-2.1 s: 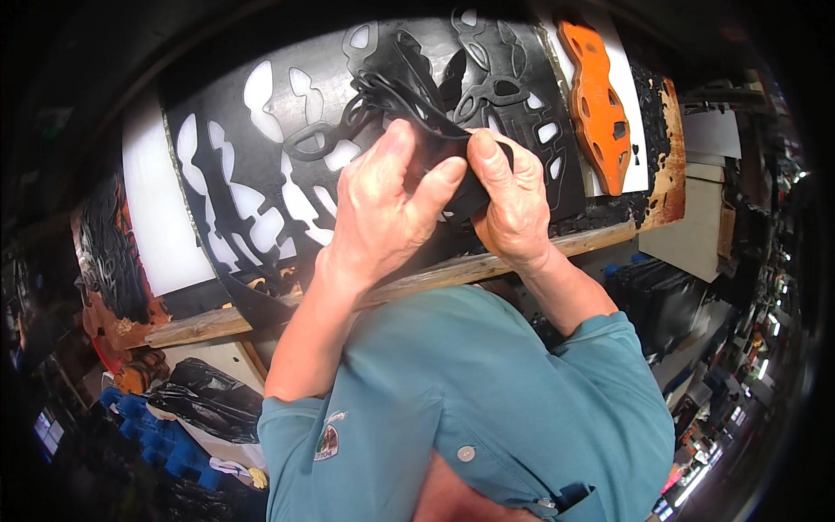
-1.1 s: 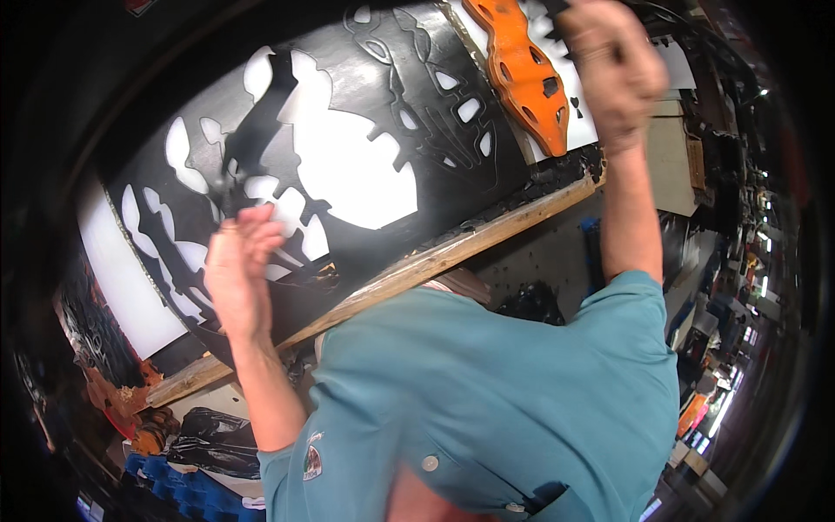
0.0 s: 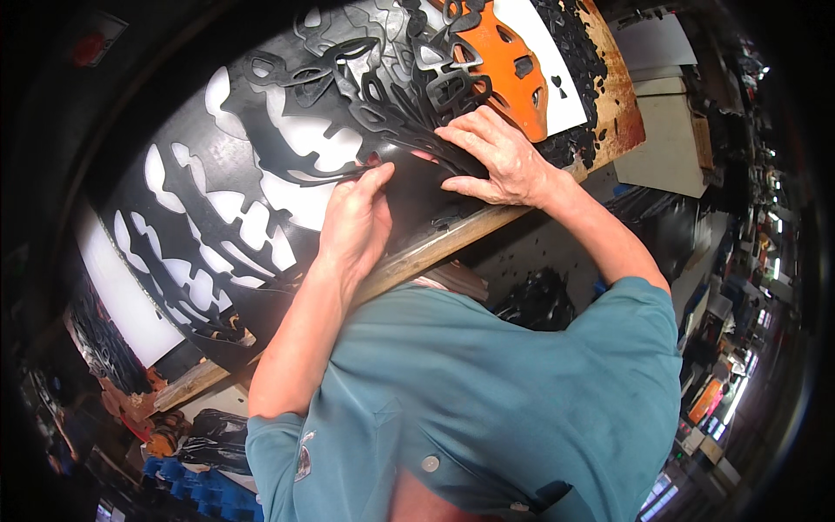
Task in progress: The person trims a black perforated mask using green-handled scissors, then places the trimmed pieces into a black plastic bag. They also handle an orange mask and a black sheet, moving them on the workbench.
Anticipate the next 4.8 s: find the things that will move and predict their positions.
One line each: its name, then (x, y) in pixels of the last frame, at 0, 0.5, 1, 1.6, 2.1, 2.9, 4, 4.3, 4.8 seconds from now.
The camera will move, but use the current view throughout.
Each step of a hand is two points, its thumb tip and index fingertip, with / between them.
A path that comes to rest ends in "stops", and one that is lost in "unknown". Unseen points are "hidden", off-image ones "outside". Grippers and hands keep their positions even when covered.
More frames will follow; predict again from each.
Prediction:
bundle of black perforated cutouts: (407, 98) (411, 64) (380, 72) (371, 96) (650, 31) (319, 232) (278, 293) (211, 330) (130, 360)
black sheet with cut-out holes: (267, 183) (264, 169) (264, 169) (242, 175) (285, 154) (138, 314) stops
left hand: (385, 163)/(391, 161) (370, 236)/(345, 188) (420, 112)/(383, 106) (335, 107)/(345, 122) (262, 140)/(267, 147) (284, 300)/(307, 299) (267, 329)/(279, 312) (191, 375)/(194, 350) (105, 385)/(110, 361)
right hand: (452, 176)/(445, 134) (475, 67)/(455, 59) (421, 80)/(399, 69) (366, 131)/(364, 89) (734, 74)/(728, 56) (337, 329)/(313, 318) (303, 191)/(291, 169) (301, 175)/(288, 166) (204, 302)/(186, 297)

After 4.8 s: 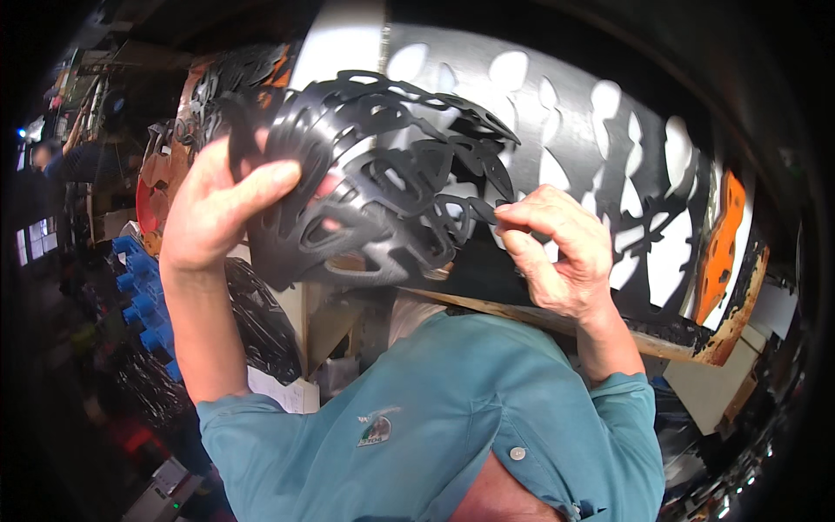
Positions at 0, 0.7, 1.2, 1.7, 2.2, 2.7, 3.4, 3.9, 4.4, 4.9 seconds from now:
bundle of black perforated cutouts: (359, 183) (230, 121) (224, 136) (233, 119) (237, 123) (228, 129) (210, 150) (214, 163) (111, 254) (127, 260)
left hand: (288, 166)/(311, 149) (212, 132)/(222, 124) (193, 180)/(204, 178) (233, 152)/(218, 154) (235, 143)/(236, 140) (220, 145)/(226, 132) (251, 229)/(228, 202) (249, 240)/(229, 212) (93, 318)/(97, 221) (141, 283)/(124, 251)
right hand: (508, 230)/(509, 212) (345, 169)/(342, 165) (247, 142)/(257, 110) (272, 127)/(279, 102) (271, 132)/(277, 107) (254, 134)/(265, 110) (246, 218)/(195, 201) (253, 213)/(234, 202) (130, 260)/(117, 202) (144, 304)/(126, 211)

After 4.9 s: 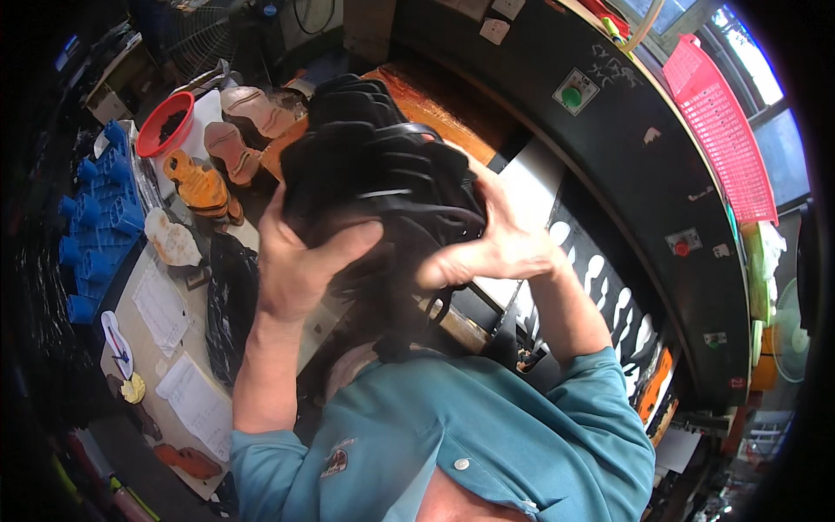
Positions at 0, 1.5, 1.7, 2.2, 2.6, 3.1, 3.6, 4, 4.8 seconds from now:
bundle of black perforated cutouts: (378, 189) (337, 211) (305, 255) (265, 388) (266, 468) outside outside outside outside
green-handled air blow gun: (611, 27) hidden hidden hidden (475, 376) (323, 478) (286, 467) (288, 463) (273, 457)
left hand: (373, 232)/(358, 171) (309, 267)/(282, 210) (280, 310)/(243, 249) (276, 453)/(225, 413) (264, 496)/(224, 467) outside/(315, 517) outside outside outside
right hand: (431, 270)/(415, 149) (594, 21)/(597, 22) (618, 49)/(623, 45) (643, 100)/(647, 78) (491, 376)/(470, 355) (359, 462)/(334, 448) (339, 445)/(315, 439) (341, 445)/(324, 433) (329, 453)/(309, 440)

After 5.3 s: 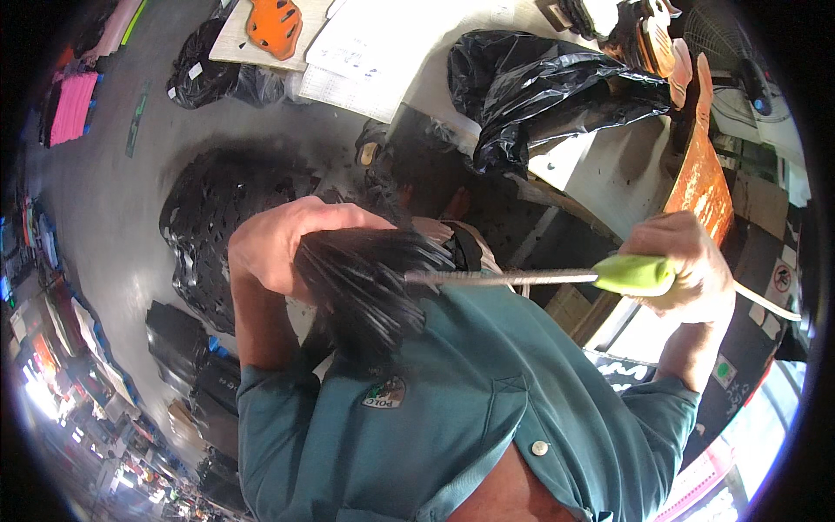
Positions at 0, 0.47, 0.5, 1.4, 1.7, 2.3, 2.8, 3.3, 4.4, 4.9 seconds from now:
bundle of black perforated cutouts: (365, 290) (326, 277) (312, 277) (226, 135) (237, 118) (280, 183) (384, 293) (393, 315) (496, 182) (521, 191)
green-handled air blow gun: (630, 274) (595, 283) (589, 281) (565, 228) (562, 232) (633, 222) (670, 255) (645, 275) (651, 205) (651, 205)
left hand: (367, 306)/(393, 229) (361, 235)/(331, 218) (353, 224)/(317, 216) (258, 151)/(225, 136) (263, 146)/(226, 127) (265, 172)/(225, 135) (343, 304)/(390, 226) (348, 326)/(424, 258) (463, 224)/(476, 134) (511, 245)/(505, 147)
right hand: (619, 294)/(626, 266) (581, 303)/(587, 279) (574, 302)/(580, 277) (556, 256)/(556, 241) (554, 254)/(553, 234) (596, 256)/(599, 226) (642, 288)/(657, 261) (637, 303)/(642, 275) (490, 349)/(603, 210) (535, 250)/(583, 139)

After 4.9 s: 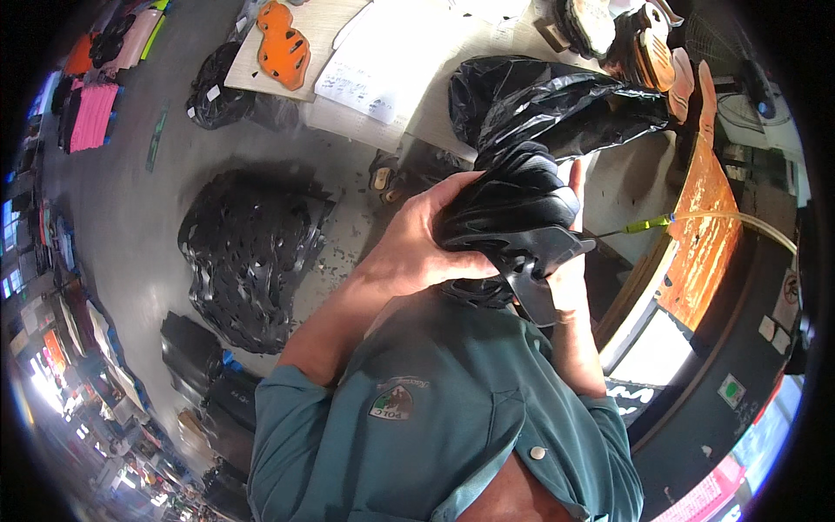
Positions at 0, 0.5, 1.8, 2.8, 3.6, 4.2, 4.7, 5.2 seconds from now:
bundle of black perforated cutouts: (509, 222) (583, 239) (622, 245) (540, 189) (557, 165) (548, 144) (522, 139) (536, 161)
black plastic bag: (548, 104) (548, 104) (548, 104) (549, 104) (546, 103) (517, 91) (540, 85) (543, 91)
left hand: (495, 275)/(493, 179) (596, 255)/(587, 180) (617, 149)/(594, 142) (512, 62)/(510, 58) (472, 110)/(479, 89) (417, 111)/(436, 110) (458, 89)/(465, 107) (531, 181)/(521, 179)
right hand: (519, 279)/(576, 165) (599, 346)/(608, 225) (632, 290)/(614, 234) (582, 175)/(562, 171) (610, 150)/(587, 137) (615, 144)/(586, 127) (597, 133)/(577, 123) (590, 108)/(569, 105)

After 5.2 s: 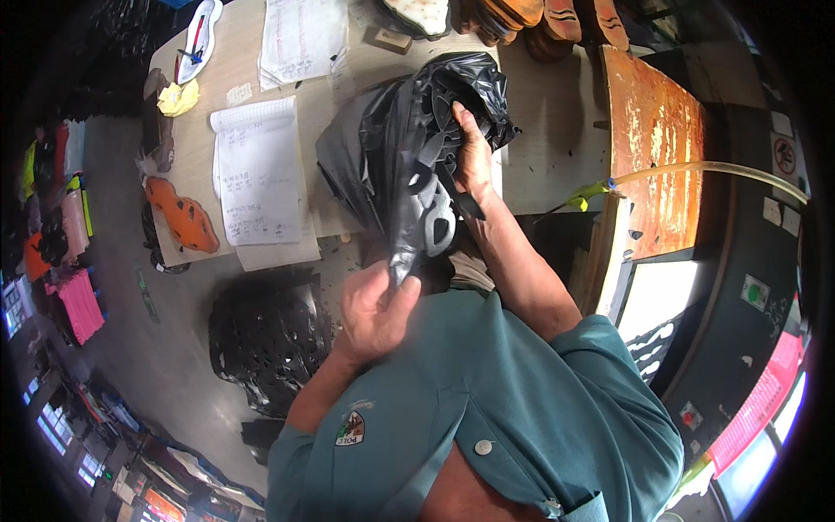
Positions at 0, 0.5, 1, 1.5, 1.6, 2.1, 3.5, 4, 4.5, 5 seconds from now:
bundle of black perforated cutouts: (437, 196) (406, 179) (435, 189) (391, 163) (384, 168) (379, 169) (378, 158) (424, 117) (435, 163) (427, 132)
black plastic bag: (391, 144) (385, 143) (394, 143) (385, 148) (382, 149) (385, 162) (376, 176) (371, 196) (357, 183) (376, 191)
left hand: (411, 278)/(405, 277) (315, 233)/(330, 211) (378, 256)/(364, 261) (372, 267)/(379, 249) (362, 263)/(368, 241) (347, 259)/(351, 234) (384, 289)/(387, 269) (352, 281)/(361, 250) (298, 267)/(316, 233) (341, 299)/(353, 279)
right hand: (460, 106)/(442, 108) (439, 152)/(436, 139) (459, 129)/(447, 131) (418, 134)/(408, 131) (408, 148)/(404, 140) (411, 190)/(409, 190) (375, 225)/(369, 212) (400, 178)/(367, 149) (417, 190)/(403, 164) (414, 232)/(383, 199)

